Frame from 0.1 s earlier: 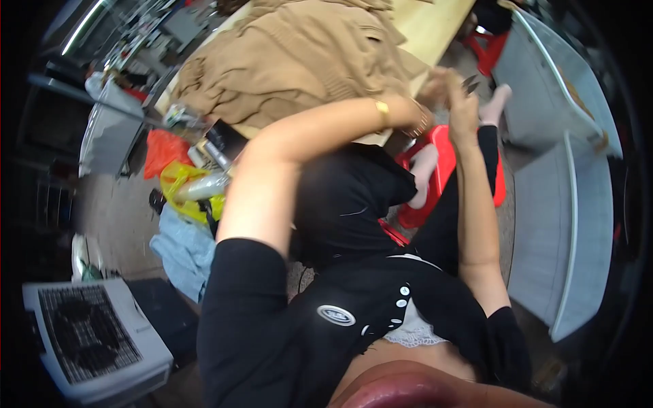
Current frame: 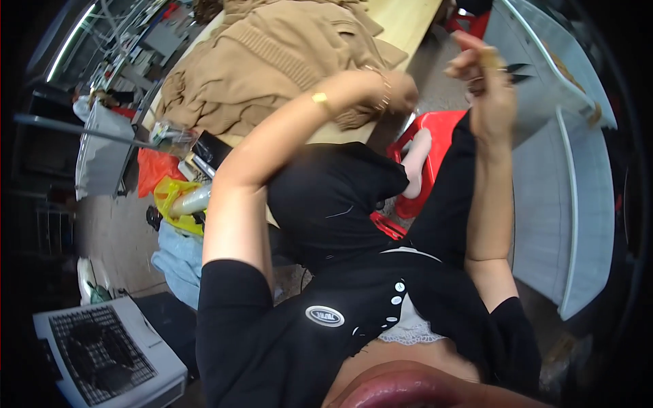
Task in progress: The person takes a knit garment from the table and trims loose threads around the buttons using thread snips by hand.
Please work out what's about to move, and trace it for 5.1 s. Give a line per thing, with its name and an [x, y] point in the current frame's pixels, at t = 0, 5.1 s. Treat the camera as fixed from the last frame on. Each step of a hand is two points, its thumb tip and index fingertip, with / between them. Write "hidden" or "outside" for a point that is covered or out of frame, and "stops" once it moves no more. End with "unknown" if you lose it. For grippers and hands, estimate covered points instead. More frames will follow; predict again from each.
black metal thread snips: [507, 74] [612, 301]

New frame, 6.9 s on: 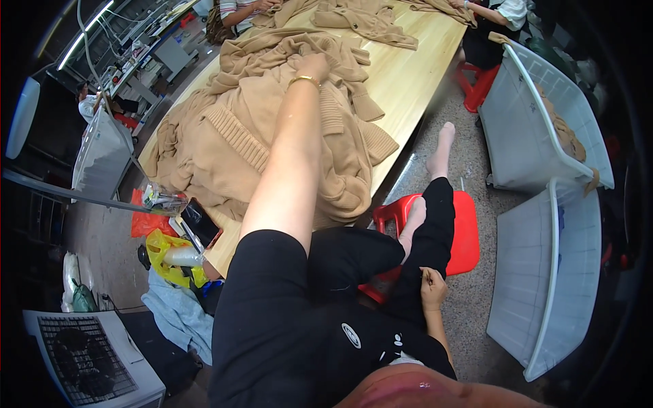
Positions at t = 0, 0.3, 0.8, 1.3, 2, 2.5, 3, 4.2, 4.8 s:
tan knit cardigan with buttons: [324, 128] [321, 127] [238, 171] [258, 193] [312, 188] [298, 184] [300, 194] [311, 206] [316, 202]
black metal thread snips: hidden hidden hidden hidden [400, 232] [389, 234] [378, 243] [375, 248] [367, 258]
left hand: [323, 64]/[323, 62] [305, 37]/[300, 40] [140, 66]/[160, 34] [292, 236]/[291, 231] [349, 231]/[348, 227] [344, 234]/[340, 211] [335, 231]/[334, 225] [347, 229]/[346, 226] [345, 237]/[343, 233]
right hand: [425, 272]/[424, 269] [420, 272]/[420, 269] [435, 256]/[427, 258] [427, 238]/[414, 236] [370, 234]/[371, 221] [359, 238]/[356, 226] [344, 248]/[348, 236] [378, 258]/[378, 238] [370, 271]/[374, 252]

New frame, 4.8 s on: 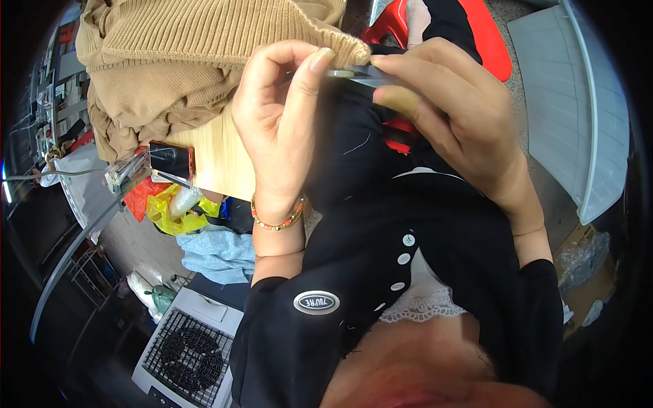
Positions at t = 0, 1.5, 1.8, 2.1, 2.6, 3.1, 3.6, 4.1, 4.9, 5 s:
tan knit cardigan with buttons: [230, 29] [234, 29] [234, 28] [266, 14] outside hidden outside outside [319, 101] [320, 100]
black metal thread snips: [377, 76] [363, 73] [383, 51] [434, 12] hidden hidden hidden hidden [476, 36] [473, 45]
left hand: [321, 57]/[315, 53] [332, 57]/[326, 55] [324, 46]/[322, 45] [275, 50]/[244, 30] [372, 46]/outside outside [211, 176]/[160, 185] [161, 15]/outside [178, 158]/[169, 146] [178, 157]/[168, 145]
right hand: [393, 99]/[387, 62] [388, 85]/[384, 60] [362, 78]/[366, 45] [418, 21]/[400, 26] unknown

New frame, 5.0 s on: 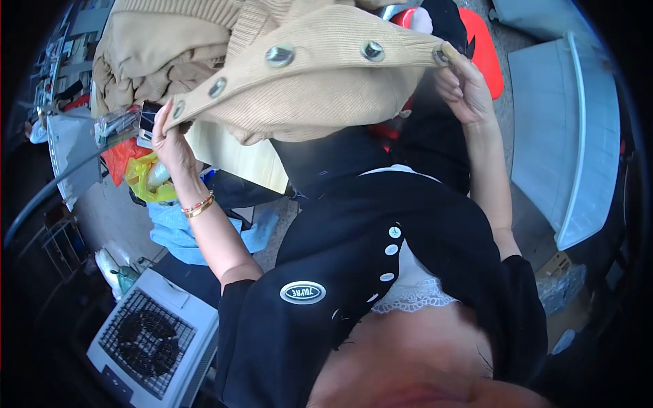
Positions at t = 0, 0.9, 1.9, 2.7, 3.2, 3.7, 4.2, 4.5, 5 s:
tan knit cardigan with buttons: [316, 76] [325, 80] [344, 67] [326, 60] [321, 52] stops
black metal thread snips: [465, 49] [441, 80] [446, 88] [373, 60] [365, 67] stops
left hand: [169, 115]/[163, 102] [207, 79]/[204, 52] [336, 63]/[325, 59] [323, 74]/[325, 60] [322, 77]/[323, 61] [324, 78]/[325, 62] stops
right hand: [452, 46]/[439, 53] [420, 79]/[415, 96] [427, 85]/[411, 90] [378, 74]/[369, 44] [370, 80]/[356, 51] [370, 84]/[356, 56] [369, 84]/[356, 58] [376, 80]/[364, 49] [376, 81]/[365, 49]

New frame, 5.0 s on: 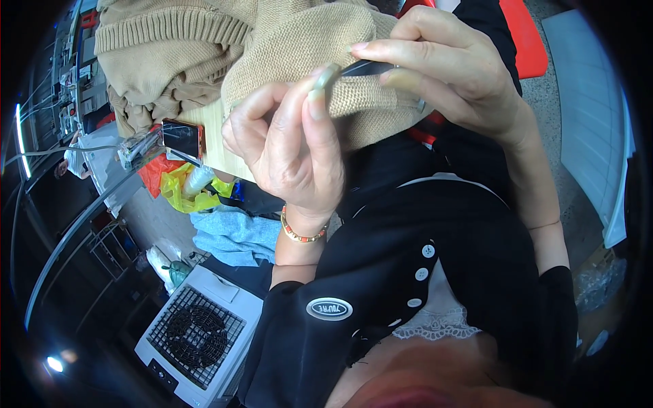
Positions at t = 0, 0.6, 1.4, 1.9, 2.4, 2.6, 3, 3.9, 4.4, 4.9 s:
tan knit cardigan with buttons: [311, 56] [314, 56] [307, 59] [296, 91] [307, 93] [302, 93] [280, 107] [278, 114] stops
black metal thread snips: [375, 68] [369, 67] [357, 72] [417, 46] [383, 47] [352, 52] [286, 64] [260, 74] [259, 76] [265, 71]
left hand: [322, 94]/[318, 70] [323, 95]/[319, 71] [315, 100]/[311, 74] [251, 133]/[211, 112] [274, 107]/[257, 79] [262, 99]/[253, 81] [238, 93]/[230, 92] [241, 107]/[234, 80] [235, 105]/[236, 74] [233, 106]/[239, 76]
right hand: [396, 81]/[369, 40] [393, 76]/[366, 40] [387, 75]/[351, 47] [416, 62]/[389, 23] [396, 73]/[352, 27] [367, 80]/[317, 34] [322, 77]/[252, 55] [301, 64]/[234, 69] [294, 70]/[237, 77] [301, 62]/[238, 70]

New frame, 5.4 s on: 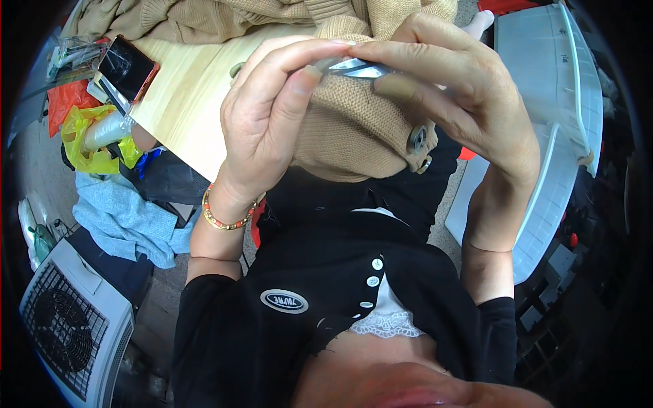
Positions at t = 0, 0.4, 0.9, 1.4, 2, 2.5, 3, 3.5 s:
tan knit cardigan with buttons: [355, 114] [361, 113] [369, 112] [395, 110] [347, 101] [379, 120] [392, 125] [394, 124]
black metal thread snips: [367, 69] [364, 69] [419, 70] [451, 92] [435, 126] [481, 169] [459, 167] [426, 135]
right hand: [412, 87]/[358, 49] [405, 84]/[357, 49] [420, 97]/[410, 51] [439, 116]/[439, 66] [408, 133]/[415, 107] [462, 177]/[469, 157] [433, 167]/[443, 139] [414, 148]/[428, 109]

